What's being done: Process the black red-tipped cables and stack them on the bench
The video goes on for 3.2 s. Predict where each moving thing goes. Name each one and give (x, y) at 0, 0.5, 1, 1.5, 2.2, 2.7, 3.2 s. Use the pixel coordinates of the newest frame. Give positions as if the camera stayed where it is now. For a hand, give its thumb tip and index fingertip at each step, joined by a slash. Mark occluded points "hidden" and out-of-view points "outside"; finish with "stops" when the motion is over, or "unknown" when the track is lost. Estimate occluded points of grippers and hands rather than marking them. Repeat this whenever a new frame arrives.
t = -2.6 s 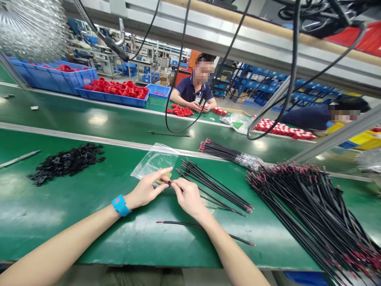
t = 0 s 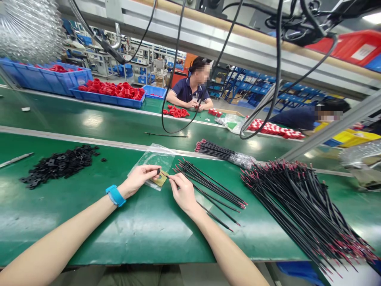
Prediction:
small black plastic clip: (158, 171) (163, 178) (167, 185) (165, 181) (167, 185) (165, 181) (165, 181)
left hand: (160, 172)/(162, 168) (162, 179)/(166, 177) (164, 186)/(171, 185) (163, 181)/(166, 169) (163, 185)/(169, 168) (163, 178)/(166, 167) (163, 184)/(168, 169)
right hand: (172, 180)/(167, 178) (170, 182)/(166, 181) (169, 186)/(166, 191) (169, 183)/(165, 185) (168, 184)/(166, 191) (169, 183)/(166, 184) (168, 183)/(165, 187)

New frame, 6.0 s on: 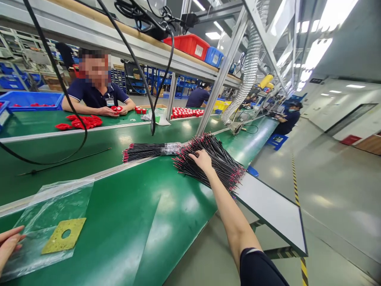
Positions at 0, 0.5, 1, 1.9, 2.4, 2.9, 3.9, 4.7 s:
bundle of black red-tipped cables: (155, 152) (155, 151) (153, 150) (149, 153) (131, 220) outside (87, 259) (74, 258)
clear plastic wrap: (172, 149) (174, 149) (175, 149) (177, 147) (177, 178) (123, 198) (123, 193) (109, 192)
right hand: (190, 155)/(196, 153) (158, 151)/(158, 141) (161, 152)/(156, 147) (154, 152)/(150, 148) (142, 203)/(133, 202) (117, 207)/(101, 201) (136, 173)/(135, 174) (116, 195)/(114, 197)

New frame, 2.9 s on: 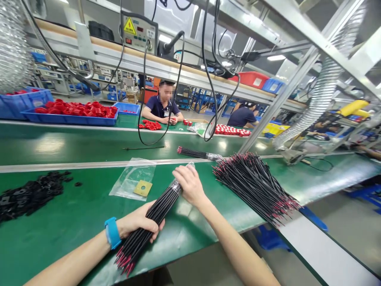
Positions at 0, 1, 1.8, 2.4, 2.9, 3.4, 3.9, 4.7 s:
bundle of black red-tipped cables: (160, 211) (157, 206) (152, 202) (157, 210) (167, 214) (166, 218) (166, 221) (167, 227)
clear plastic wrap: (181, 180) (177, 178) (170, 174) (179, 179) (189, 192) (189, 194) (194, 197) (201, 200)
left hand: (159, 230)/(166, 212) (159, 217)/(167, 208) (152, 210)/(164, 194) (155, 222)/(169, 203) (154, 239)/(172, 219) (152, 249)/(174, 227) (152, 253)/(159, 250) (150, 256)/(162, 248)
right hand: (180, 182)/(174, 174) (189, 166)/(186, 168) (177, 175)/(172, 178) (175, 177)/(175, 179) (207, 175)/(205, 179) (201, 189)/(197, 187) (199, 176)/(202, 181) (201, 187)/(198, 188)

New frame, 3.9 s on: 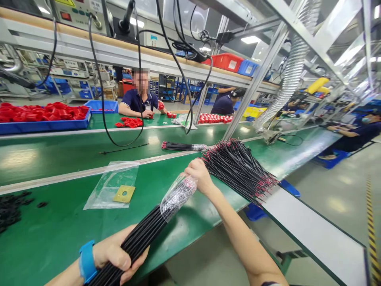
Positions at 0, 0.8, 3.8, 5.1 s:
bundle of black red-tipped cables: (149, 227) (149, 234) (144, 227) (142, 217)
left hand: (130, 271)/(141, 263) (126, 274)/(143, 260) (128, 255)/(141, 243) (137, 245)/(154, 217)
right hand: (182, 172)/(186, 177) (185, 183)/(182, 185) unknown

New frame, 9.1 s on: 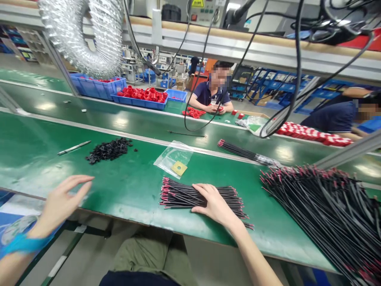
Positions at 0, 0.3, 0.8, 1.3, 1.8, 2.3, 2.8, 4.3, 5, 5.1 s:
black red-tipped cable: hidden hidden hidden hidden hidden (200, 179) (199, 179) (215, 177) stops
left hand: (93, 182)/(93, 180) (177, 201)/(182, 184) (193, 213)/(188, 185) (194, 214)/(187, 185) (190, 216)/(188, 189) (143, 145)/(142, 145) (139, 149)/(137, 149) (180, 154)/(181, 155) (182, 159)/(184, 157) (184, 161)/(185, 158)
right hand: (192, 209)/(192, 185) (181, 214)/(186, 185) (187, 212)/(189, 186) (186, 212)/(188, 187) (187, 212)/(188, 188) (177, 181)/(177, 180) (177, 180)/(179, 181) (194, 165)/(190, 165) stops

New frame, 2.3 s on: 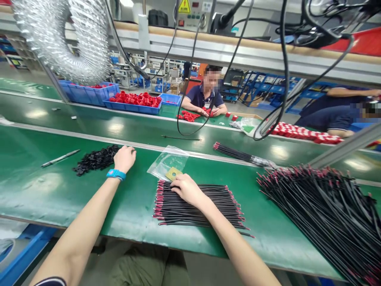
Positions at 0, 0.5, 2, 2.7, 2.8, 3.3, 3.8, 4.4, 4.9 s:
black red-tipped cable: (195, 185) (194, 186) (211, 183) (209, 182) (211, 181) (208, 188) stops
small black plastic clip: hidden hidden (172, 162) (177, 166) (178, 167) (181, 175) stops
left hand: (136, 152)/(135, 152) (132, 156)/(130, 156) (174, 160)/(175, 161) (177, 166)/(179, 163) (178, 167)/(179, 164) (179, 177)/(185, 165) (178, 175)/(180, 160) (178, 173)/(177, 156) (179, 175)/(181, 159)
right hand: (172, 189)/(171, 187) (172, 188)/(174, 188) (189, 171)/(185, 171) (188, 172)/(184, 170) (187, 172)/(184, 170) (183, 175)/(181, 181) (185, 174)/(182, 178) (184, 175)/(181, 174) (185, 175)/(183, 181)

